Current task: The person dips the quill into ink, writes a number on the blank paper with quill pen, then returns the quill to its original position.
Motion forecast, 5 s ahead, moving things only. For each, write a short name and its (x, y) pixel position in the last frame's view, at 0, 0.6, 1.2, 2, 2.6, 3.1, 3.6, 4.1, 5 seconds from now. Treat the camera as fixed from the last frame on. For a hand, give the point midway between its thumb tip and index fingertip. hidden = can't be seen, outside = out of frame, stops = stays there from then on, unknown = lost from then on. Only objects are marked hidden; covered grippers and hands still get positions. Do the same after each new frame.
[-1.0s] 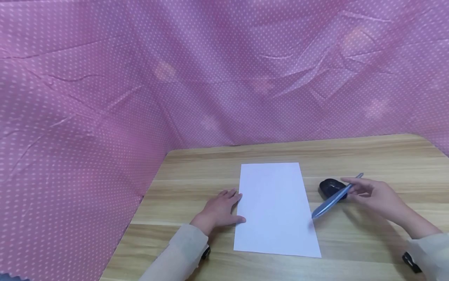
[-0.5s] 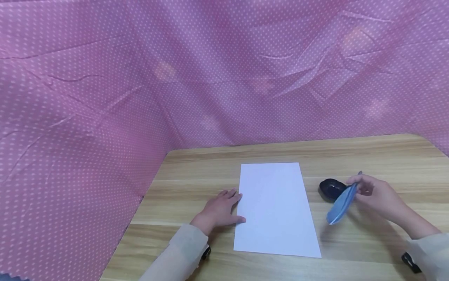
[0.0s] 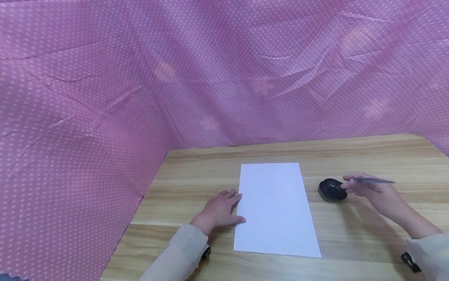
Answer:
blue feather quill pen: (372, 180) (387, 168) (386, 177) (377, 183) (377, 183) (383, 179) (380, 175) (366, 172) (338, 168)
right hand: (343, 180) (350, 174) (347, 179) (345, 188) (344, 189) (348, 180) (345, 175) (333, 172) (309, 170)

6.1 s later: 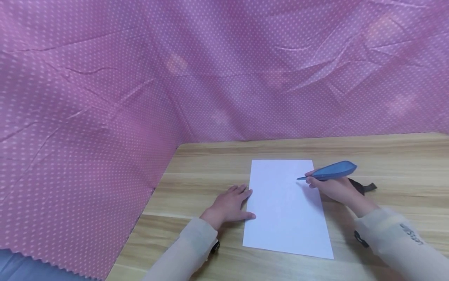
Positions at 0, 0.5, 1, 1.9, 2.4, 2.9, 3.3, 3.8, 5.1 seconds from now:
blue feather quill pen: (328, 172) (322, 174) (318, 177) (309, 182) (305, 186) (302, 191) (302, 193) (304, 198) (320, 208)
right hand: (302, 178) (300, 180) (296, 183) (288, 188) (283, 193) (280, 199) (280, 202) (282, 209) (295, 219)

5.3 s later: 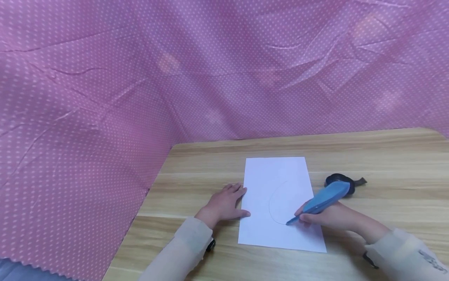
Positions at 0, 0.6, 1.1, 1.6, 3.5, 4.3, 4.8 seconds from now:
blue feather quill pen: (319, 202) (330, 199) (335, 195) (334, 192) (307, 184) (302, 184) (301, 185)
right hand: (295, 215) (305, 212) (308, 206) (307, 202) (286, 191) (281, 191) (279, 192)

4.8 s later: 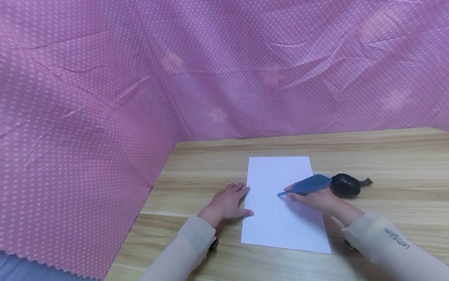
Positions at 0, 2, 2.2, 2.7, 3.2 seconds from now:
blue feather quill pen: (305, 186) (367, 173) (369, 180) (379, 199) hidden
right hand: (283, 193) (345, 165) (355, 167) (365, 181) unknown

